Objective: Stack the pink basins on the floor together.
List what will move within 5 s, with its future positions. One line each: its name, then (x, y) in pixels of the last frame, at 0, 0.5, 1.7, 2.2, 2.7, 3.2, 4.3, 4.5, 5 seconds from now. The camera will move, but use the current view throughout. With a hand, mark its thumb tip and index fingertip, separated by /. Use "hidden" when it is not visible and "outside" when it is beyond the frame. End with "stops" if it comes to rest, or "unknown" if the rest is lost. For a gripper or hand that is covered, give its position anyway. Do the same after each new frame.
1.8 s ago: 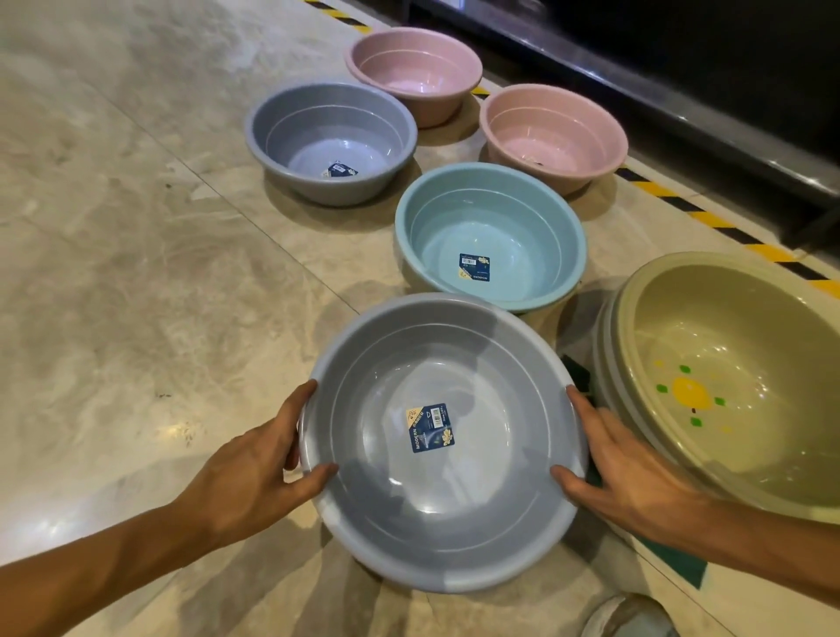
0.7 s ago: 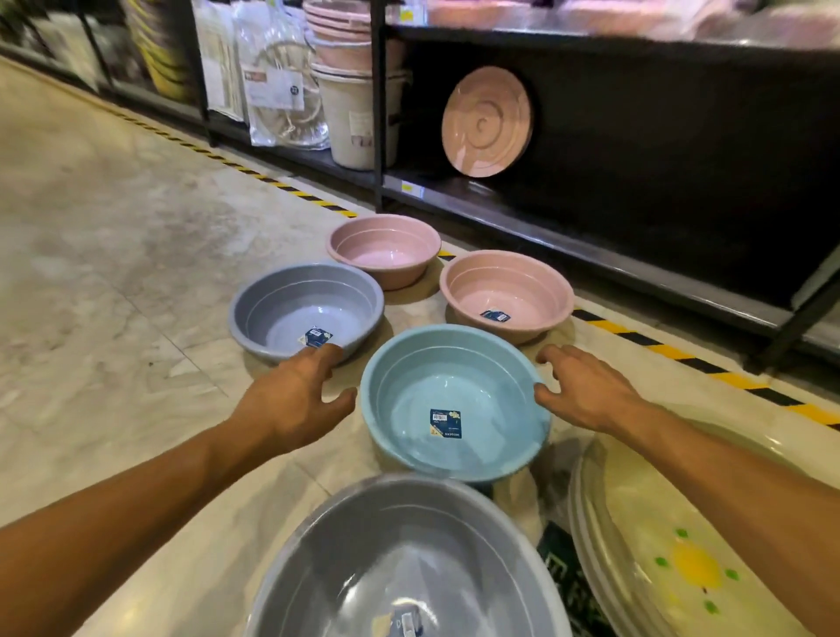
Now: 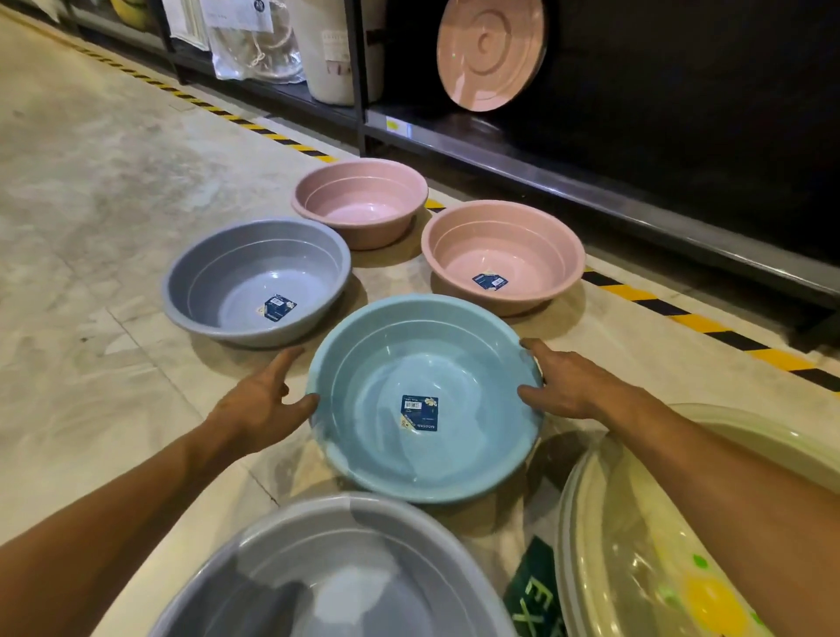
teal plastic basin: (424, 397) (423, 391) outside outside outside (383, 465) stops
left hand: (319, 393)/(303, 342) (328, 408)/(315, 360) outside/(112, 525) outside/(158, 592) outside/(165, 617) outside/(182, 582) unknown
right hand: (514, 389)/(520, 338) (519, 395)/(521, 342) outside outside outside outside unknown

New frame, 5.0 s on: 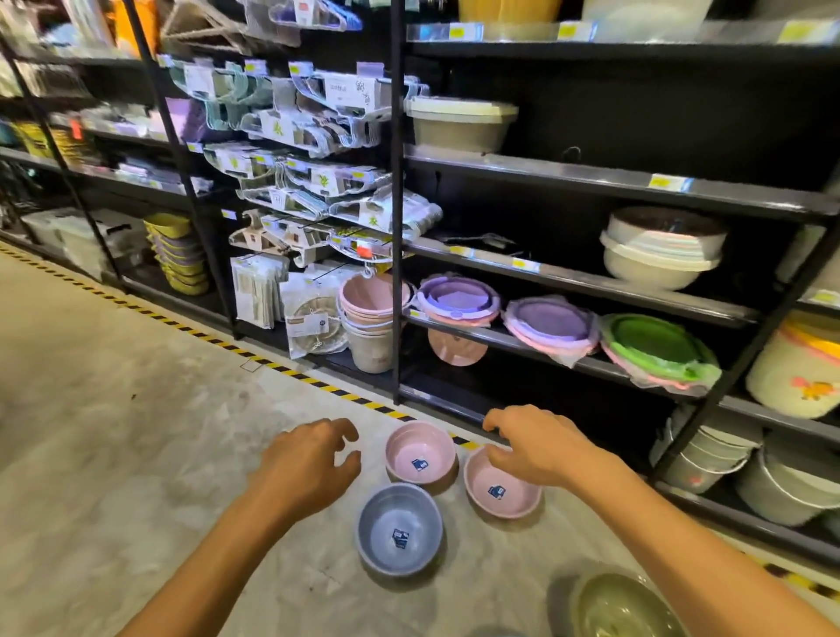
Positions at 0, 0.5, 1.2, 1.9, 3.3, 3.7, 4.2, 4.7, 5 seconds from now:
periwinkle blue plastic basin: (399, 529) (399, 529) (399, 529) (399, 529) (402, 512) (408, 483) (418, 447) stops
left hand: (361, 445)/(359, 431) (375, 363)/(375, 354) (404, 314)/(406, 310) (402, 384)/(407, 383) (372, 489)/(382, 476) (381, 456)/(389, 443) (392, 430)/(399, 421) (391, 434)/(398, 424) (388, 435)/(394, 424)
right hand: (482, 441)/(483, 416) (471, 378)/(477, 371) (482, 329)/(488, 327) (460, 423)/(465, 411) (435, 525)/(445, 505) (448, 497)/(452, 476) (450, 451)/(451, 434) stops

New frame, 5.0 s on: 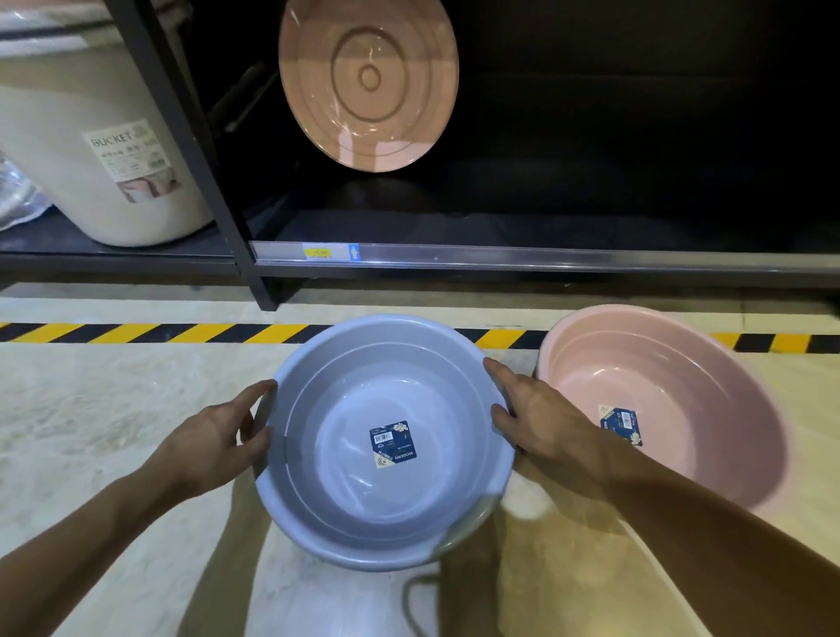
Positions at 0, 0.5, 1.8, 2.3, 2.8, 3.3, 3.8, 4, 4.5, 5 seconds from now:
periwinkle blue plastic basin: (385, 441) (403, 429) (403, 429) (403, 429) (403, 429) (403, 429) (403, 429) (403, 429) hidden hidden
pink plastic basin: (663, 410) (663, 410) (658, 413) (666, 391) (622, 373) (459, 370) (393, 405) (394, 420) (393, 437) (393, 437)
left hand: (270, 428)/(276, 382) (373, 372)/(380, 335) (581, 407)/(573, 357) (581, 376)/(570, 329) (494, 344)/(507, 303) (312, 365)/(327, 312) (252, 412)/(262, 358) (263, 430)/(272, 374) (278, 445)/(278, 390) (279, 446)/(279, 395)
right hand: (491, 401)/(486, 352) (600, 381)/(599, 332) (782, 430)/(791, 386) (799, 405)/(808, 360) (784, 379)/(775, 315) (603, 345)/(600, 285) (526, 373)/(510, 321) (515, 398)/(507, 335) (503, 412)/(508, 356) (495, 415)/(505, 358)

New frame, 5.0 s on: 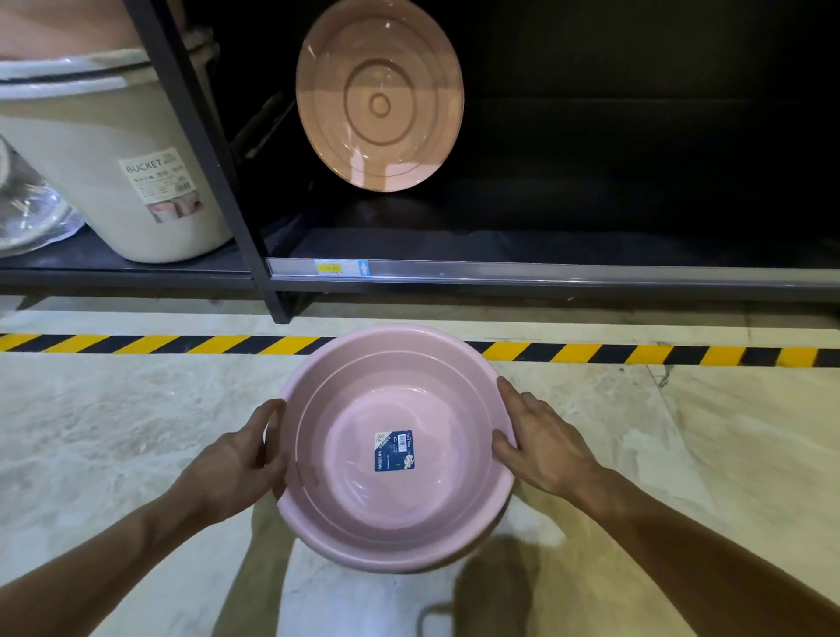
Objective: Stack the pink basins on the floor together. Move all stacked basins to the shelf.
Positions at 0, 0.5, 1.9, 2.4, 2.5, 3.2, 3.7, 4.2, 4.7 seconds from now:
teal plastic basin: hidden hidden hidden hidden hidden hidden outside (614, 401) (406, 391)
pink plastic basin: (394, 445) (413, 524) stops
left hand: (285, 452)/(286, 403) (293, 432)/(284, 390) outside outside outside outside outside (466, 354)/(476, 296) (268, 386)/(267, 329)

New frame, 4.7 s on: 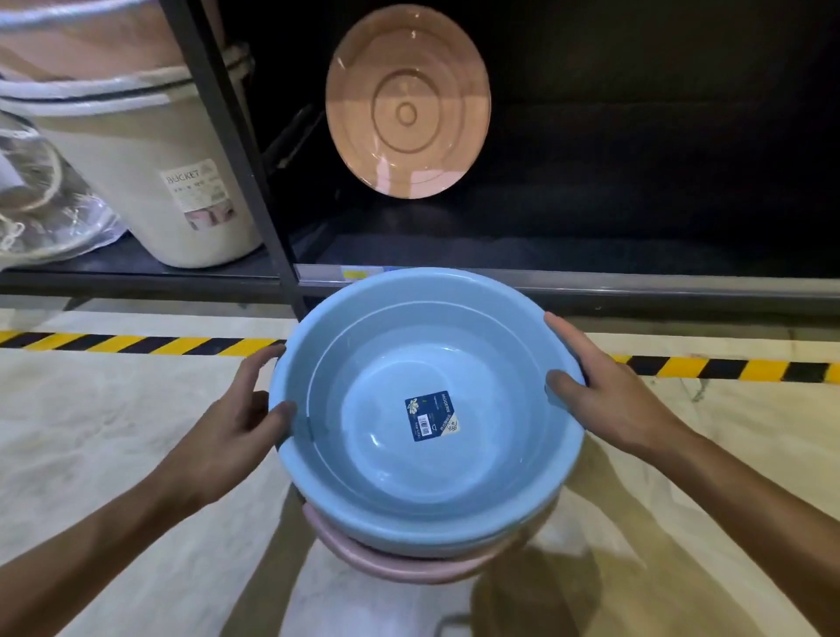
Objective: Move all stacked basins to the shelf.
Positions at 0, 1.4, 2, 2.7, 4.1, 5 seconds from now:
teal plastic basin: (428, 407) (415, 446) (449, 416) outside outside outside
left hand: (295, 400)/(295, 345) (305, 448)/(296, 389) (323, 399)/(336, 339) (766, 352)/(820, 275) outside outside
right hand: (552, 368)/(542, 309) (519, 416)/(516, 366) (586, 386)/(585, 329) outside unknown

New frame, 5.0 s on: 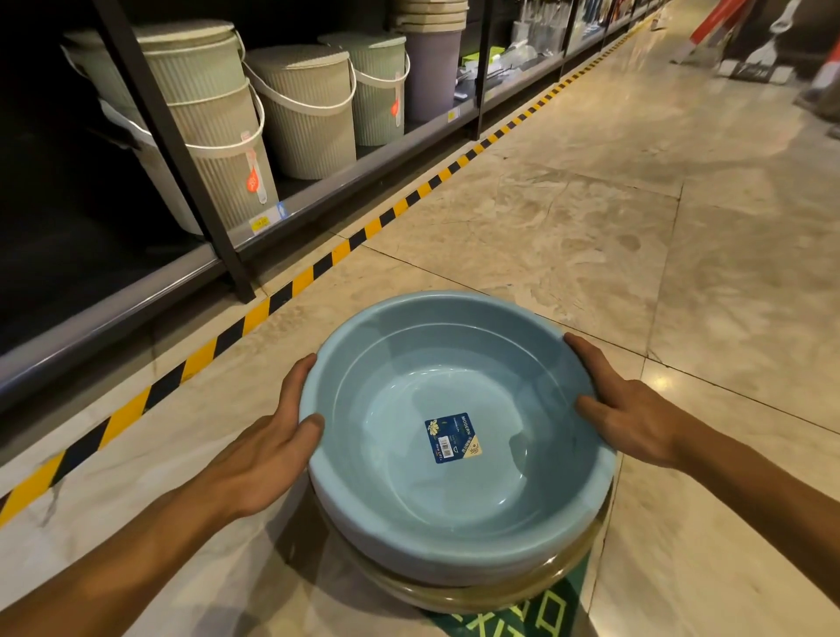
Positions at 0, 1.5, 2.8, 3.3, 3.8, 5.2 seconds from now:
teal plastic basin: (458, 429) (466, 424) outside outside outside outside
stack of olive-green basins: (462, 588) (464, 575) outside outside outside outside
left hand: (322, 406)/(317, 349) (342, 415)/(321, 358) outside outside outside outside
right hand: (574, 394)/(563, 333) (575, 394)/(580, 343) (97, 232)/(60, 159) outside outside outside

